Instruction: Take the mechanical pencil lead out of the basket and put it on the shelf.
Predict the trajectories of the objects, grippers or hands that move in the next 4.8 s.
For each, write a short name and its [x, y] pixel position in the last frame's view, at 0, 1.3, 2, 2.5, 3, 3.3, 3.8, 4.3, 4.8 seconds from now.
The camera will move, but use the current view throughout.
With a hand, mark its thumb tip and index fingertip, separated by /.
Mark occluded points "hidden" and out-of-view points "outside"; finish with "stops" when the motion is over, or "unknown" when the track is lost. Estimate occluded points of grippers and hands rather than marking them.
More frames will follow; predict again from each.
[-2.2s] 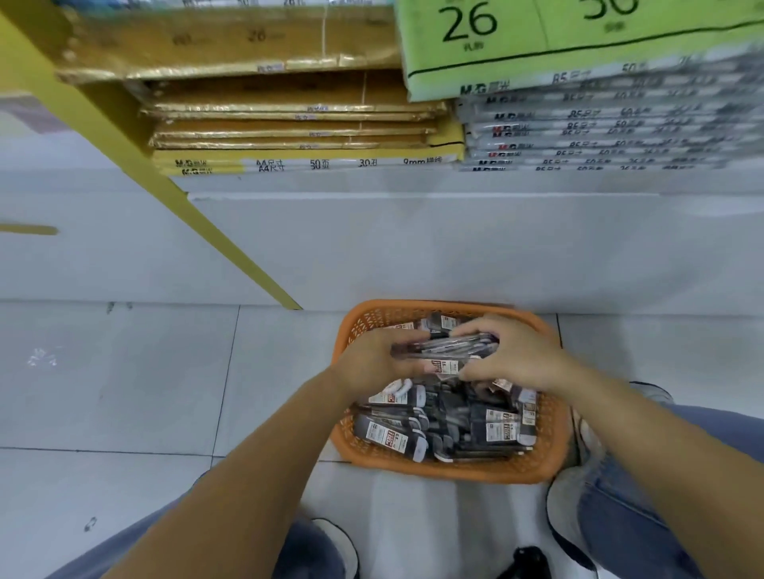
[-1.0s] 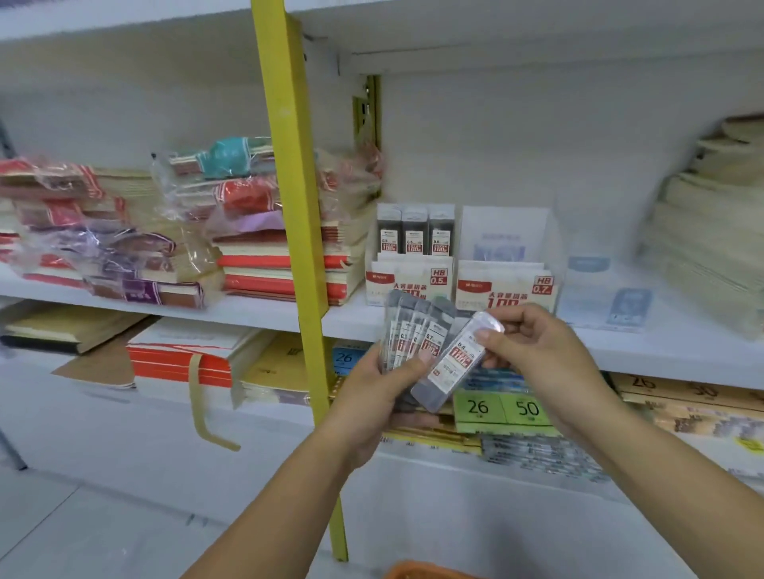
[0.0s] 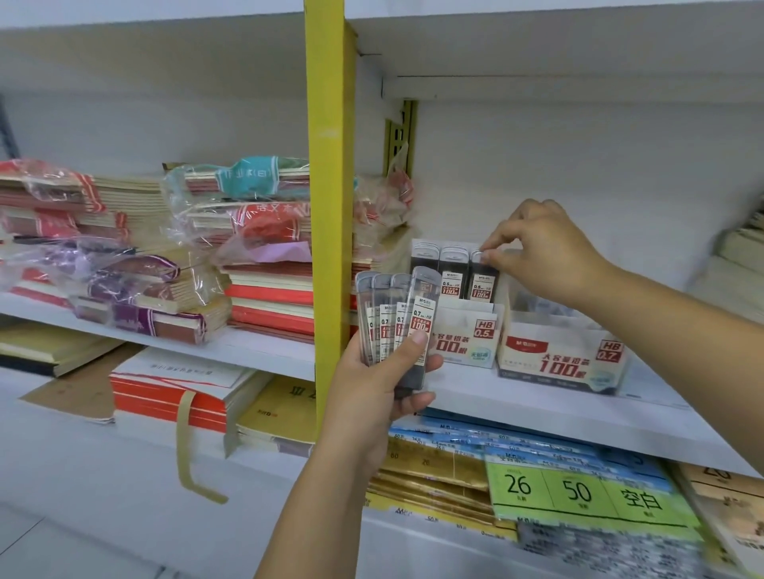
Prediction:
pencil lead case: [482, 282] [518, 273] stops
pencil lead case: [418, 325] [535, 264] [531, 278] [528, 289] hidden hidden hidden hidden hidden
pencil lead case: [400, 318] [454, 330] [480, 335] [568, 232] [520, 288] [522, 288] [527, 288] hidden hidden
pencil lead case: hidden [434, 316] [454, 322] [456, 333] [470, 335] [480, 338] [573, 227] [532, 269] [521, 290]
pencil lead case: hidden hidden hidden hidden [441, 325] [451, 327] [442, 333] [457, 337] [471, 339]
bunch of pencil lead cases: [384, 326] [427, 324] [442, 326] [441, 327] [441, 330] [449, 333] [440, 333] [444, 336] [447, 332]
left hand: [425, 332]/[410, 315] [461, 325]/[462, 315] [487, 329]/[488, 321] [473, 336]/[477, 330] [481, 337]/[481, 325] [489, 338]/[489, 326] [454, 336]/[471, 326] [469, 337]/[475, 318] [476, 338]/[482, 320]
right hand: [482, 250]/[482, 247] [531, 242]/[536, 227] [502, 280]/[496, 264] [587, 201]/[610, 177] [524, 271]/[524, 257] [505, 276]/[495, 263] [594, 187]/[613, 163] [533, 242]/[534, 226] [527, 264]/[519, 248]

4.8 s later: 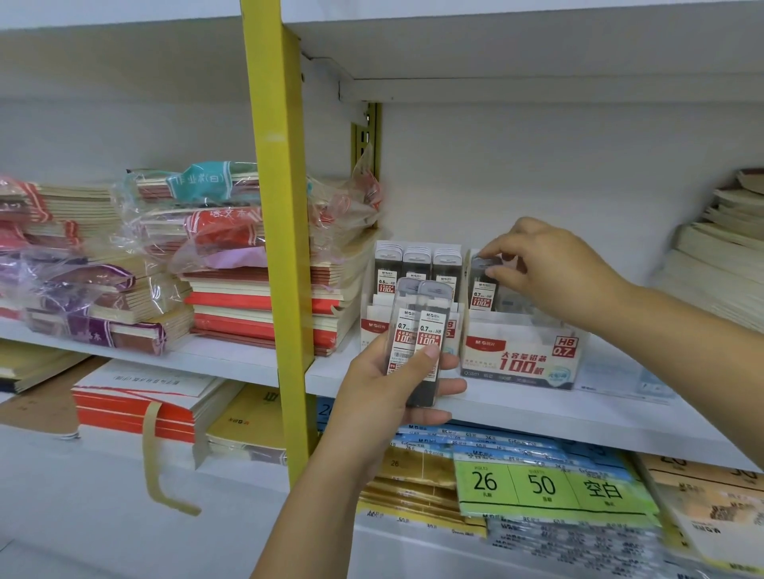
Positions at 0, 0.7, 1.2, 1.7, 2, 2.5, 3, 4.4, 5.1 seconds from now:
pencil lead case: [429, 339] [516, 238] [490, 274] [484, 287] stops
bunch of pencil lead cases: [403, 333] [405, 326] [405, 326] [426, 337] [479, 330] [533, 266] [517, 290] hidden hidden
left hand: [432, 338]/[437, 320] [413, 326]/[431, 319] [411, 326]/[432, 317] [436, 338]/[446, 331] [484, 334]/[497, 324] [494, 354]/[486, 302] [494, 355]/[486, 302] outside outside
right hand: [486, 263]/[479, 247] [525, 209]/[541, 187] [491, 254]/[491, 235] [490, 261]/[488, 258] [475, 291]/[461, 268] [525, 246]/[532, 228] [515, 257]/[511, 243] outside outside

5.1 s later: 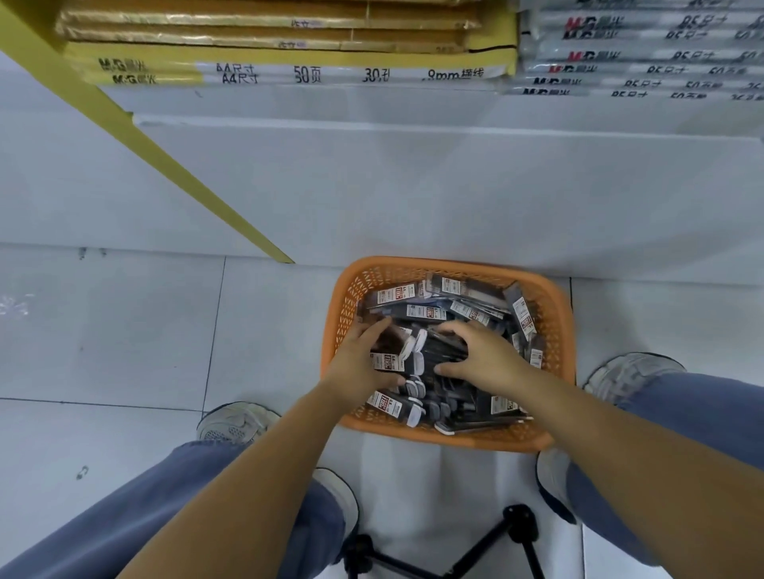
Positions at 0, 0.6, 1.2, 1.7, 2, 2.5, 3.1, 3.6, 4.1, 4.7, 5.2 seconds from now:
pencil lead case: hidden hidden hidden [403, 345] [404, 357] [427, 314] hidden hidden hidden hidden hidden
pencil lead case: hidden hidden hidden [407, 314] [404, 319] [450, 267] outside hidden hidden hidden hidden
bunch of pencil lead cases: [392, 346] [405, 331] [398, 320] [384, 321] [381, 324] [399, 282] hidden hidden hidden hidden hidden
left hand: [403, 378]/[386, 315] [408, 349]/[400, 314] [406, 328]/[392, 317] [405, 328]/[384, 318] [405, 346]/[388, 324] [425, 293]/[426, 293] unknown
right hand: [432, 368]/[434, 326] [443, 369]/[441, 318] [460, 341]/[453, 298] [458, 365]/[458, 317] [462, 355]/[459, 315] [546, 335]/[529, 308] unknown

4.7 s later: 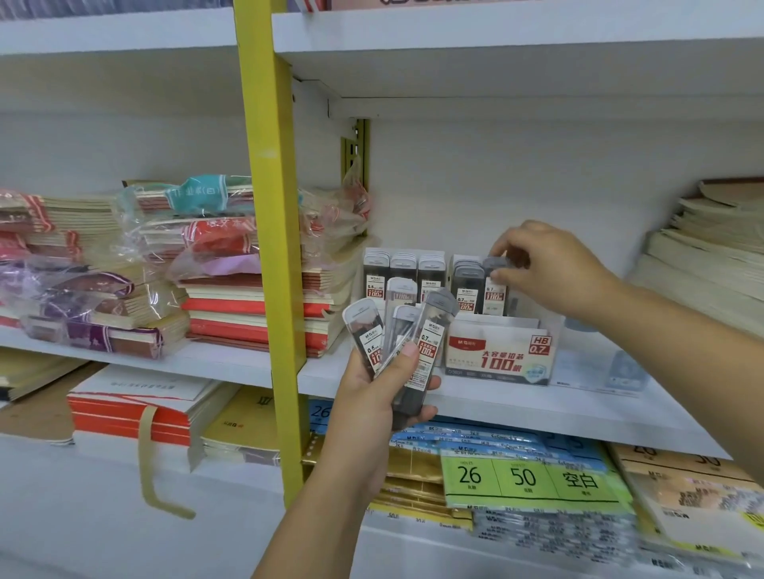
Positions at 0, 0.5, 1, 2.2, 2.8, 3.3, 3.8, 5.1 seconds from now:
pencil lead case: [495, 289] [502, 270] [502, 270] hidden hidden hidden hidden hidden
pencil lead case: [424, 352] [444, 360] [514, 253] [503, 271] hidden hidden hidden hidden
pencil lead case: hidden hidden [418, 346] [442, 352] [500, 274] [499, 279] [499, 297] [499, 297]
pencil lead case: [402, 328] [420, 331] [400, 333] [420, 340] [414, 368] [418, 370] [429, 368] [540, 274]
pencil lead case: [400, 298] [420, 303] [395, 303] [416, 304] [405, 311] [411, 310] [417, 315] [423, 334]
bunch of pencil lead cases: [372, 343] [389, 346] [369, 342] [387, 344] [379, 343] [382, 345] [388, 345] [394, 335]
left hand: [419, 348]/[411, 323] [436, 348]/[436, 329] [407, 352]/[401, 324] [427, 359]/[433, 330] [417, 350]/[415, 325] [421, 351]/[421, 327] [435, 353]/[434, 333] [420, 338]/[426, 322]
right hand: [490, 273]/[487, 260] [447, 329]/[459, 299] [513, 236]/[520, 214] [455, 317]/[452, 286] [501, 258]/[502, 236] [497, 263]/[501, 240] [486, 279]/[478, 275] [544, 236]/[550, 232]

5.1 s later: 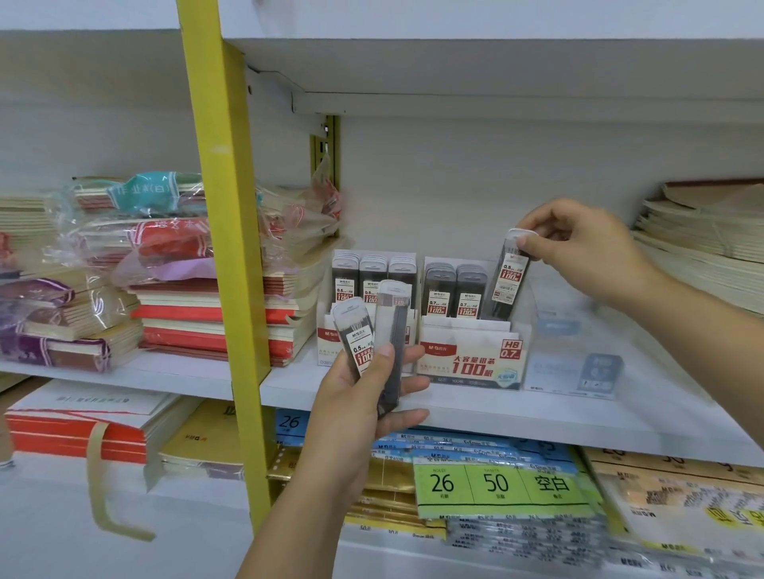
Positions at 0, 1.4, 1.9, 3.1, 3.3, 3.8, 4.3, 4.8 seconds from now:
pencil lead case: [510, 276] [341, 292] hidden hidden hidden hidden hidden hidden
pencil lead case: [390, 340] [271, 337] [324, 345] [334, 273] [339, 286] [335, 295] [330, 304] hidden
bunch of pencil lead cases: [361, 341] [234, 343] [285, 350] [282, 355] [277, 354] [297, 343] [336, 260] [339, 294]
left hand: [387, 345]/[394, 327] [261, 342]/[269, 321] [313, 352]/[328, 332] [294, 359]/[308, 344] [288, 356]/[300, 342] [310, 347]/[322, 336] [343, 362]/[333, 308] [346, 365]/[334, 308]
right hand: [513, 237]/[519, 234] [340, 261]/[341, 252] [328, 304]/[314, 285] [337, 251]/[333, 238] [340, 253]/[336, 246] [298, 285]/[281, 275] [343, 232]/[335, 215] [341, 269]/[335, 250]

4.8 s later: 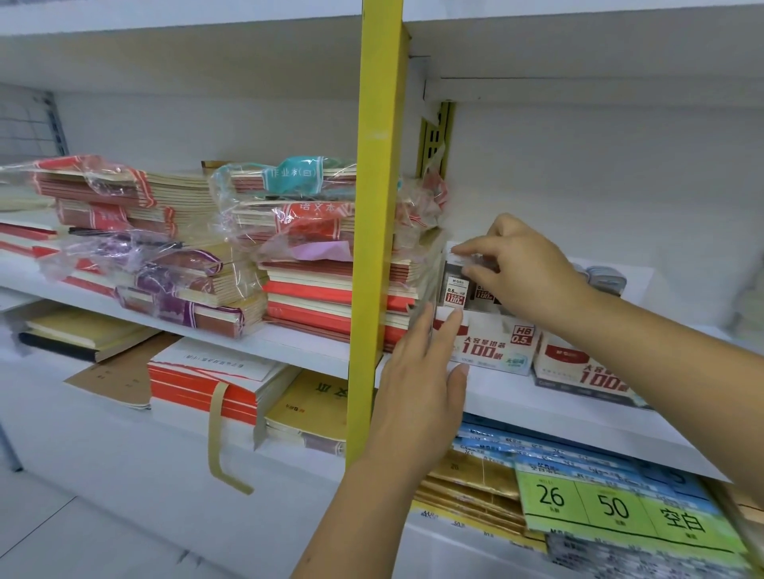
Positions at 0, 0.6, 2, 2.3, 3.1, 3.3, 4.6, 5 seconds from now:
pencil lead case: hidden hidden outside outside outside outside outside [604, 521]
bunch of pencil lead cases: hidden hidden outside outside outside outside [548, 529] [527, 475]
left hand: [464, 359]/[456, 300] outside outside outside outside outside [609, 577]/[586, 508] [593, 526]/[569, 464]
right hand: [461, 261]/[454, 242] outside outside outside outside outside [585, 511]/[606, 455] [589, 444]/[595, 403]

